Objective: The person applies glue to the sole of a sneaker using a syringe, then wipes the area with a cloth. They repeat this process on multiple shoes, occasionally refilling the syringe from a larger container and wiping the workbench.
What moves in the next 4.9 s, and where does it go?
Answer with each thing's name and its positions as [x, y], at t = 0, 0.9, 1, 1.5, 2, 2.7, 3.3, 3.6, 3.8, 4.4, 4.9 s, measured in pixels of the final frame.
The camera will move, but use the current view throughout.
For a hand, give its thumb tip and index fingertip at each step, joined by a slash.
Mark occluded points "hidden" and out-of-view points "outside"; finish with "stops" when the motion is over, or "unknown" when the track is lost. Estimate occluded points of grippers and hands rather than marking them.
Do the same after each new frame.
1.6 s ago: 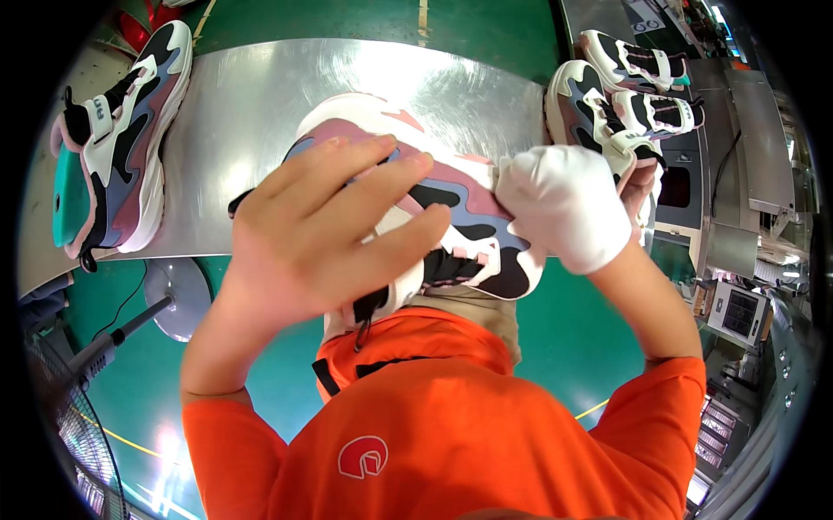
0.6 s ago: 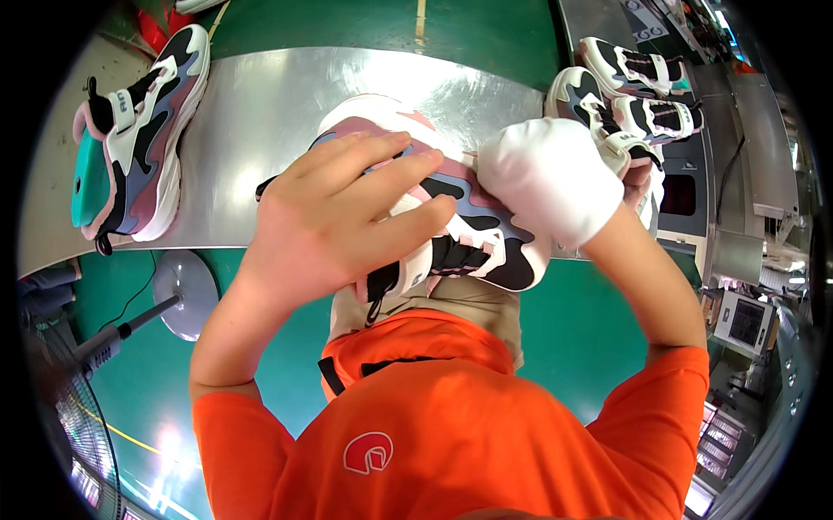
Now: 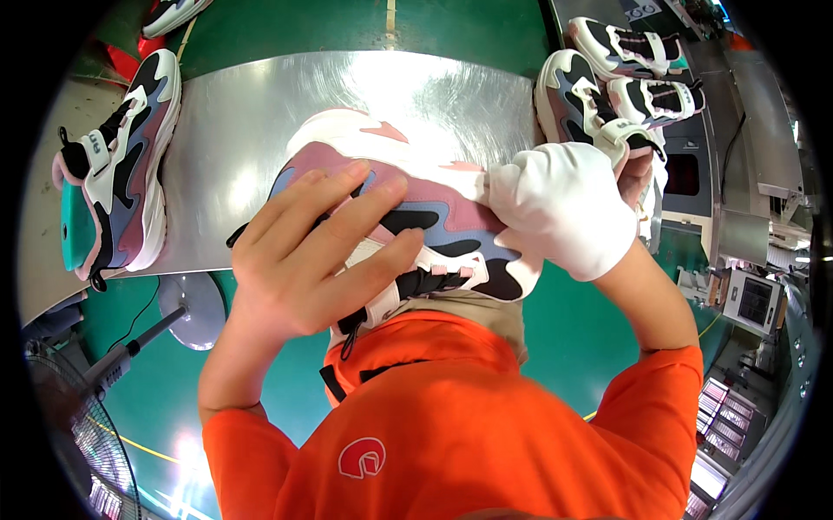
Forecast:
black, white and pink sneaker: [410, 218] [423, 221] [421, 219] [405, 220] [433, 217] [460, 227] [462, 218] [466, 210] [469, 214] [392, 127] [452, 158]
left hand: [384, 242]/[402, 229] [394, 236]/[407, 227] [393, 234]/[407, 224] [394, 236]/[413, 221] [383, 226]/[408, 203] [384, 229]/[406, 205] [391, 222]/[413, 192] [402, 215]/[414, 174] [393, 210]/[414, 177] [290, 179]/[279, 119] [304, 200]/[292, 145]
right hand: [511, 201]/[524, 195] [525, 173]/[550, 190] [505, 178]/[521, 175] [503, 175]/[517, 180] [592, 166]/[615, 196] [612, 284]/[630, 265] [627, 281]/[649, 257] [622, 274]/[639, 253] [620, 283]/[636, 266] [607, 280]/[623, 267] [607, 287]/[623, 275]

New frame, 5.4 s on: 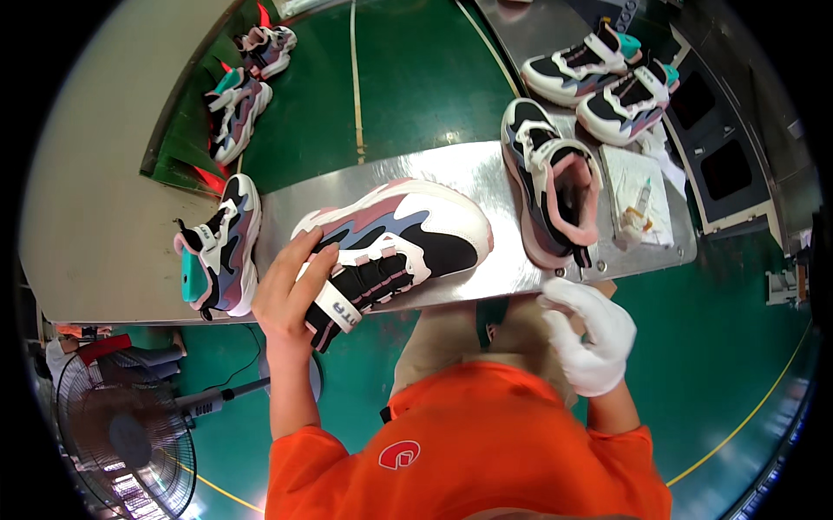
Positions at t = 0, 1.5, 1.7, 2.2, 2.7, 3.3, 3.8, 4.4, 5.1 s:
black, white and pink sneaker: [384, 250] [400, 206] [410, 200] stops
black, white and pink sneaker: [552, 182] [551, 183] [584, 171] [551, 194] [488, 214] [514, 251] [520, 263] [536, 261] [532, 260]
glue syringe: [639, 211] hidden hidden hidden hidden hidden [637, 208] [649, 258] [610, 242]
left hand: [330, 273]/[329, 248] [370, 178]/[366, 159] [356, 209]/[342, 165] [420, 220]/[409, 155] [383, 137]/[453, 147] [462, 145]/[513, 159] [480, 183]/[519, 198] [497, 176]/[533, 200] [495, 177]/[534, 197]
right hand: [551, 311]/[554, 287] [581, 198]/[575, 180] [621, 180]/[608, 152] [606, 227]/[588, 196] [583, 327]/[599, 278] [607, 246]/[629, 197] [627, 244]/[633, 215] [645, 281]/[650, 255] [644, 327]/[617, 254]

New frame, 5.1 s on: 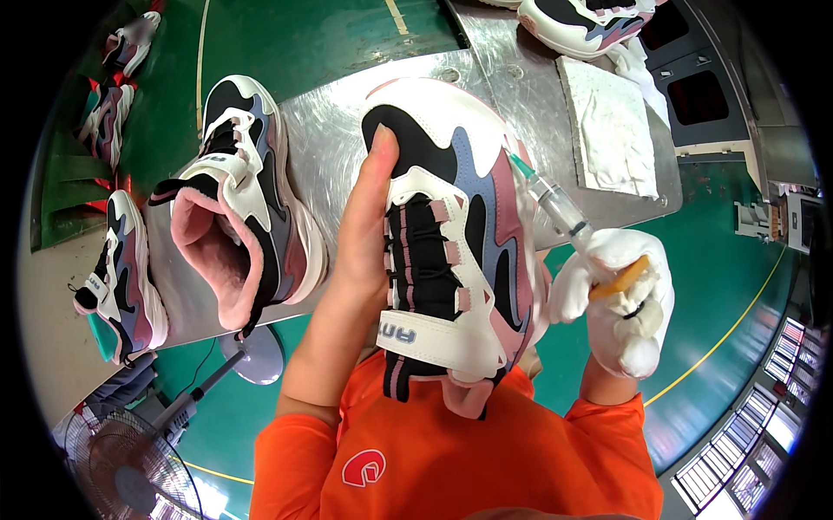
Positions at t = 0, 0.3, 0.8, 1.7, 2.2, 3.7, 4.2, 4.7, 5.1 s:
black, white and pink sneaker: [242, 201] [242, 201] [242, 201] [242, 201] [242, 201] [242, 201] [242, 201] [220, 139] [146, 48]
black, white and pink sneaker: [453, 240] [452, 241] [456, 239] [457, 239] [454, 242] [438, 227] [444, 177] [339, 144] [216, 58]
glue syringe: [579, 234] [572, 230] [572, 232] [578, 244] [599, 269] [638, 203] [593, 194] [451, 130] [587, 172]
left hand: [376, 125]/[448, 144] [384, 123]/[450, 145] [380, 123]/[447, 149] [383, 123]/[450, 149] [381, 125]/[444, 150] [358, 112]/[410, 162] [302, 292]/[240, 215] [292, 198]/[259, 144] [154, 64]/[158, 35]
right hand: [621, 386]/[589, 242] [611, 376]/[589, 230] [616, 368]/[586, 240] [618, 347]/[581, 275] [634, 376]/[613, 278] [562, 251]/[623, 201] [532, 213]/[583, 185] [377, 181]/[431, 131] [533, 197]/[579, 166]

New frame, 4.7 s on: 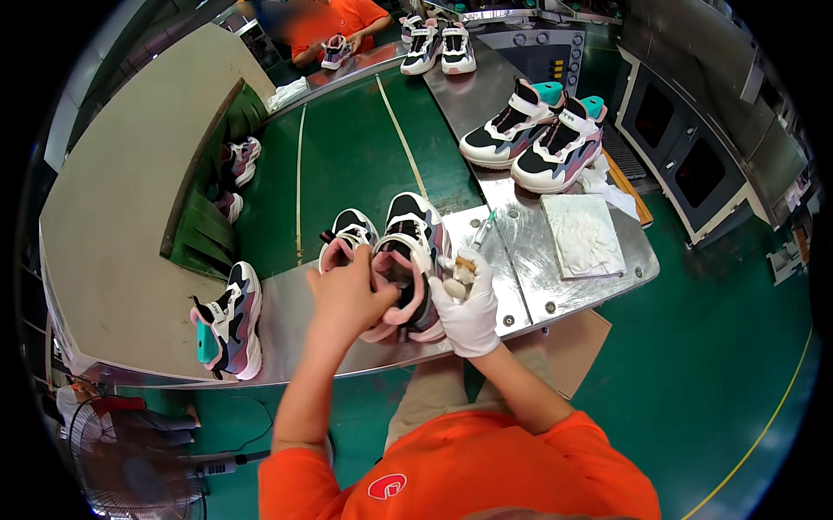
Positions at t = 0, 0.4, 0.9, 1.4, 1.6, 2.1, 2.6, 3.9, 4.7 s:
black, white and pink sneaker: [349, 247] [286, 171] [282, 189] stops
black, white and pink sneaker: [414, 264] [333, 196] [311, 197] stops
glue syringe: [472, 252] [563, 266] [616, 260] [621, 199] [623, 200] [612, 267] [513, 302] [543, 305] [409, 479]
left hand: [387, 287]/[370, 255] [294, 186]/[294, 165] [392, 198]/[398, 177] [587, 189]/[589, 190] [583, 195]/[593, 195] [565, 179]/[568, 165] [486, 268]/[510, 265] [505, 287]/[499, 261] [435, 331]/[442, 292]
right hand: [435, 282]/[462, 254] [530, 291]/[557, 263] [616, 281]/[614, 255] [642, 201]/[625, 191] [644, 206]/[628, 196] [608, 287]/[607, 261] [533, 339]/[530, 321] [538, 336]/[531, 317] [398, 498]/[428, 486]

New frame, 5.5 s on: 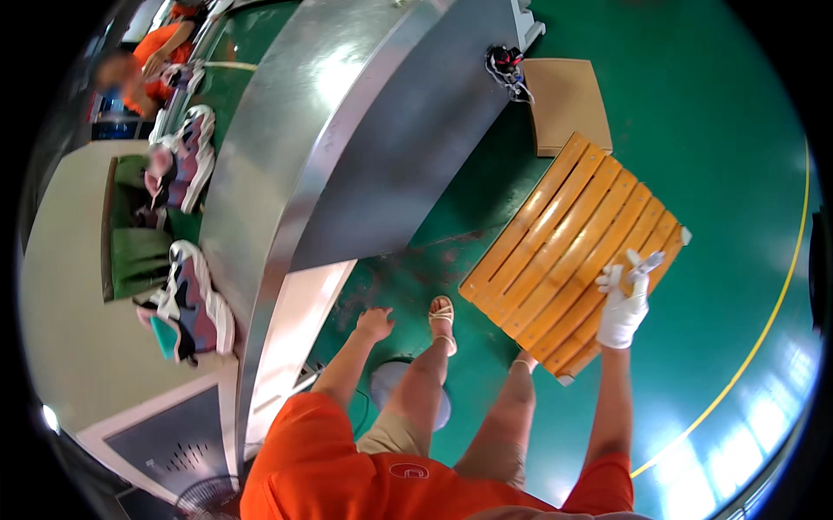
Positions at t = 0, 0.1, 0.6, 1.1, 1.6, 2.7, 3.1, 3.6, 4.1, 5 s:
glue syringe: [643, 269] [634, 258] [639, 265] [652, 267] [609, 247] [136, 39] [127, 61] [131, 72] [361, 180] [390, 189]
white plastic jug: hidden hidden hidden hidden [397, 301] [295, 97] [292, 83] [294, 82] [288, 135] [288, 135]
left hand: [391, 322]/[389, 310] [383, 298]/[379, 288] [367, 247]/[361, 250] [371, 243]/[363, 245] [394, 307]/[374, 288] [181, 176]/[151, 114] [177, 174]/[148, 112] [183, 176]/[141, 115] [270, 261]/[254, 224] [373, 166]/[405, 161]
right hand: [644, 270]/[626, 253] [618, 257]/[630, 240] [617, 262]/[623, 247] [618, 273]/[634, 252] [604, 257]/[614, 234] [131, 25]/[143, 13] [117, 37]/[126, 27] [117, 51]/[130, 40] [352, 217]/[381, 180] [422, 259]/[436, 181]

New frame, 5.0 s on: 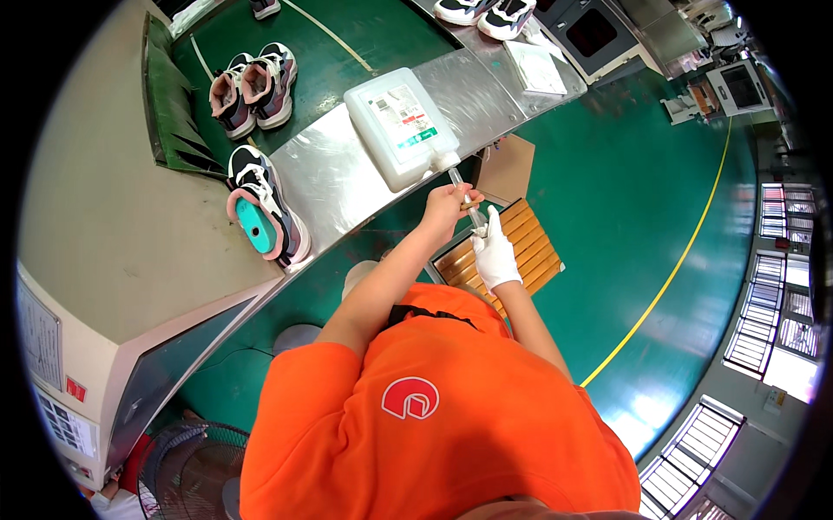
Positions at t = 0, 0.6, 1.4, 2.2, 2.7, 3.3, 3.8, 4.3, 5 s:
glue syringe: [466, 199] [467, 203] [462, 196] [629, 281] [593, 241] [583, 224] [576, 225] [601, 241] [503, 92]
white plastic jug: [400, 129] [400, 129] [400, 125] [407, 210] [365, 280] [356, 277] [354, 284] [414, 239] [431, 134]
left hand: [465, 186]/[471, 188] [464, 186]/[469, 188] [413, 172]/[423, 135] [416, 242]/[404, 204] [374, 285]/[361, 276] [360, 280]/[351, 273] [362, 289]/[349, 279] [412, 276]/[397, 229] [413, 152]/[420, 103]
right hand: [476, 236]/[491, 206] [476, 244]/[491, 214] [465, 224]/[480, 190] [613, 306]/[605, 268] [584, 243]/[586, 228] [568, 225]/[574, 210] [562, 227]/[569, 211] [591, 268]/[589, 239] [530, 112]/[534, 103]

